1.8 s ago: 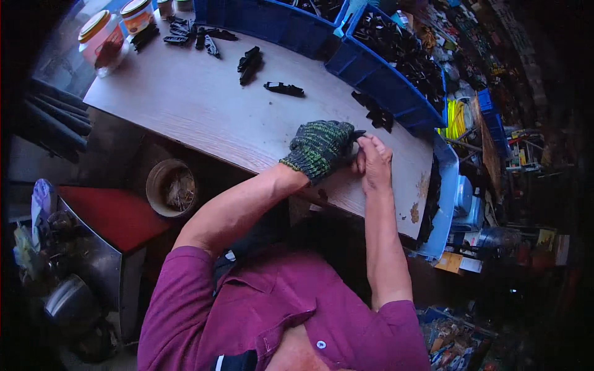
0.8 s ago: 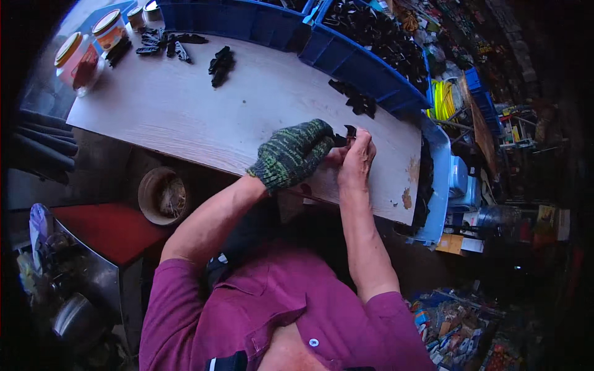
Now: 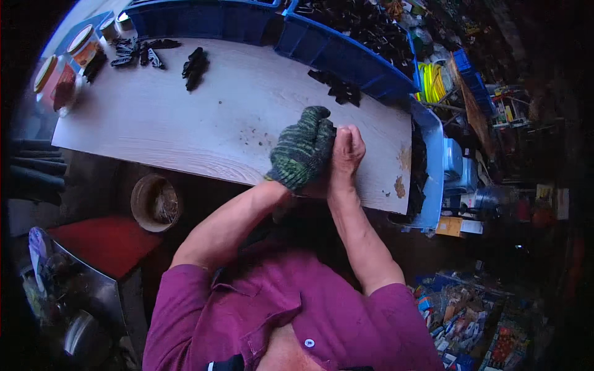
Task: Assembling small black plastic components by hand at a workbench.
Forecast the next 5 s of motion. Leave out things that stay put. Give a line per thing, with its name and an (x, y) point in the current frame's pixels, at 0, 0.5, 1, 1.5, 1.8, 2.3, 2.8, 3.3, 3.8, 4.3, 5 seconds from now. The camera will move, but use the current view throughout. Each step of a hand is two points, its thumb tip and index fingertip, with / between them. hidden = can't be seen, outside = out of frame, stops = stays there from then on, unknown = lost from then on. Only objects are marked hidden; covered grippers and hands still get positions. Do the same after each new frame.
long notched black plastic piece: (321, 135) (323, 136) (317, 134) (319, 140) (324, 138) (322, 137) (336, 138) (331, 130) hidden hidden hidden
black plastic clip shell: (318, 76) (318, 76) (318, 76) (318, 76) (318, 76) (318, 76) (318, 76) (324, 92) (330, 108) (336, 124) hidden
left hand: (323, 125)/(320, 115) (312, 129)/(310, 123) (298, 128)/(299, 126) (303, 132)/(302, 128) (310, 126)/(311, 123) (305, 130)/(306, 122) (326, 131)/(327, 121) (309, 87)/(312, 81) (314, 103)/(312, 95) (330, 122)/(330, 113) (318, 116)/(314, 108)
right hand: (342, 126)/(339, 137) (341, 124)/(333, 135) (342, 125)/(334, 135) (341, 127)/(333, 138) (342, 129)/(335, 140) (343, 129)/(336, 140) (348, 130)/(344, 142) (354, 125)/(345, 134) (400, 129)/(396, 132) (338, 111)/(334, 111) (328, 113)/(323, 118)

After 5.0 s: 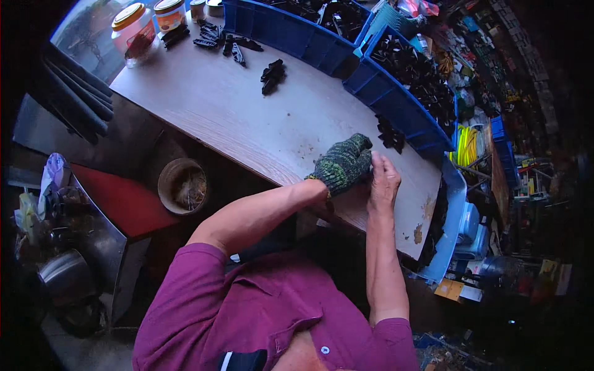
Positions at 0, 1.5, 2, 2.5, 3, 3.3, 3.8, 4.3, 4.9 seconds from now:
black plastic clip shell: hidden (370, 163) (408, 174) (435, 183) hidden hidden hidden hidden hidden
long notched black plastic piece: (271, 84) (361, 165) (403, 171) (435, 176) hidden hidden hidden hidden hidden
long notched black plastic piece: hidden (292, 70) (292, 70) (302, 69) (329, 102) (326, 103) stops
black plastic clip shell: hidden hidden hidden hidden hidden hidden (389, 140) (382, 152) (365, 156)
left hand: (367, 153)/(365, 146) (353, 161)/(352, 154) (365, 169)/(367, 155) (303, 74)/(299, 69) (327, 105)/(322, 95) (342, 117)/(344, 106) (342, 142)/(345, 135) (357, 146)/(367, 131) (363, 151)/(361, 142)
right hand: (376, 153)/(369, 156) (379, 161)/(369, 167) (379, 164)/(375, 176) (439, 175)/(433, 181) (393, 147)/(398, 149) (396, 152)/(396, 155) (394, 142)/(397, 149) (387, 153)/(385, 158) (371, 154)/(361, 160)

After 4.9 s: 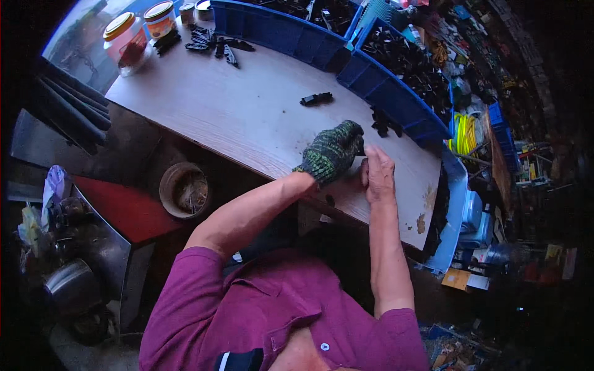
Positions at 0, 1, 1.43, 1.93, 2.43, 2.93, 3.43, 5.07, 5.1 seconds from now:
long notched black plastic piece: (316, 99) (368, 160) (366, 157) (365, 155) (367, 160) (408, 160) hidden hidden hidden
black plastic clip shell: (363, 148) (376, 155) (379, 157) (372, 155) (376, 160) (415, 164) hidden hidden hidden
long notched black plastic piece: (230, 57) (230, 57) (230, 57) (230, 57) (230, 57) hidden hidden (346, 135) (351, 141)
black plastic clip shell: hidden hidden hidden hidden hidden hidden (396, 130) (374, 150) (375, 151)
left hand: (360, 143)/(358, 135) (361, 159)/(360, 150) (371, 156)/(368, 143) (356, 149)/(356, 141) (313, 113)/(318, 98) (255, 76)/(260, 63) (313, 118)/(328, 106) (331, 139)/(329, 130) (337, 143)/(336, 135)
right hand: (368, 146)/(359, 152) (391, 153)/(379, 161) (389, 154)/(380, 163) (382, 151)/(372, 162) (388, 154)/(378, 162) (423, 161)/(412, 167) (400, 135)/(403, 136) (381, 148)/(372, 159) (382, 148)/(374, 159)

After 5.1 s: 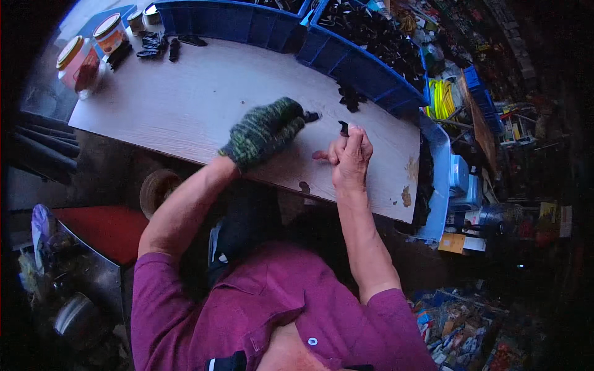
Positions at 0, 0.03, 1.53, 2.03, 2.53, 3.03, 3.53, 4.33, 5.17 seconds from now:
long notched black plastic piece: (310, 117) (316, 123) (324, 134) (403, 132) hidden hidden hidden hidden hidden
black plastic clip shell: (344, 128) (346, 129) (338, 136) (405, 141) hidden hidden hidden hidden hidden
black plastic clip shell: hidden hidden hidden (353, 107) (351, 107) (343, 120) (337, 134) (329, 134) (339, 133)
long notched black plastic piece: hidden hidden hidden hidden (274, 90) (269, 92) (264, 94) hidden (330, 135)
left hand: (297, 122)/(294, 114) (303, 126)/(301, 118) (214, 56)/(214, 42) (265, 106)/(266, 92) (266, 98)/(272, 88) (294, 110)/(301, 95) (324, 130)/(322, 122) (286, 101)/(282, 85) (319, 132)/(319, 127)
right hand: (352, 124)/(344, 137) (353, 124)/(346, 137) (347, 125)/(341, 139) (414, 135)/(406, 142) (355, 105)/(357, 109) (350, 121)/(348, 128) (339, 125)/(331, 136) (336, 125)/(330, 136) (350, 127)/(342, 139)

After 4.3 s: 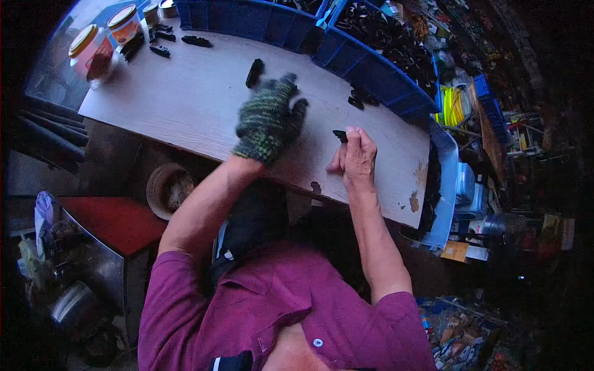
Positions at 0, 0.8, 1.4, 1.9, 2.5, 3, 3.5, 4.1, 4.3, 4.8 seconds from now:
black plastic clip shell: (341, 135) (350, 135) (362, 138) (413, 142) hidden hidden hidden hidden hidden hidden
long notched black plastic piece: hidden (342, 137) (351, 137) (409, 135) hidden hidden hidden hidden hidden hidden
long notched black plastic piece: (254, 73) (254, 73) (254, 73) (280, 92) (289, 93) (283, 93) (283, 93) (333, 133) (336, 134) (345, 138)
black plastic clip shell: (355, 103) (355, 103) (355, 103) (355, 103) (365, 107) (336, 131) (327, 129) (346, 127) (345, 130) (347, 137)
left hand: (301, 101)/(297, 85) (332, 133)/(332, 128) (280, 90)/(282, 77) (271, 91)/(278, 76) (285, 88)/(285, 75) (329, 133)/(332, 121) (320, 113)/(314, 103) (320, 131)/(321, 124) (324, 130)/(325, 125) (335, 127)/(337, 116)
right hand: (349, 127)/(342, 138) (362, 130)/(354, 142) (369, 133)/(359, 141) (428, 135)/(418, 143) (355, 107)/(358, 106) (339, 127)/(334, 130) (338, 124)/(333, 130) (359, 124)/(351, 135) (355, 125)/(349, 137) (359, 132)/(354, 142)

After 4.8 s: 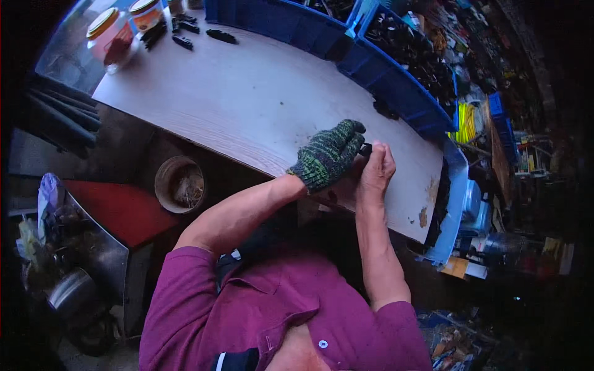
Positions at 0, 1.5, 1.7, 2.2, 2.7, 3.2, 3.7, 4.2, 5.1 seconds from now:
long notched black plastic piece: (363, 149) (356, 147) (353, 145) (351, 144) (348, 144) (348, 144) (380, 149) hidden hidden
black plastic clip shell: (368, 149) (362, 149) (360, 145) (357, 140) (358, 141) (360, 144) (392, 153) hidden hidden
bunch of black plastic pieces: (180, 31) (180, 31) (164, 32) (177, 37) (226, 54) (234, 60) stops
left hand: (355, 137)/(357, 126) (263, 54)/(249, 36) (209, 18)/(185, 7) (204, 27)/(188, 17) (267, 64)/(259, 47) (289, 78)/(297, 61) (316, 97)/(317, 88) (325, 125)/(346, 118) (334, 89)/(339, 75)
right hand: (376, 144)/(371, 153) (379, 141)/(365, 153) (375, 138)/(364, 150) (374, 138)/(365, 150) (372, 137)/(365, 150) (372, 138)/(364, 149) (400, 146)/(391, 155) (418, 139)/(418, 140) (384, 116)/(390, 121)

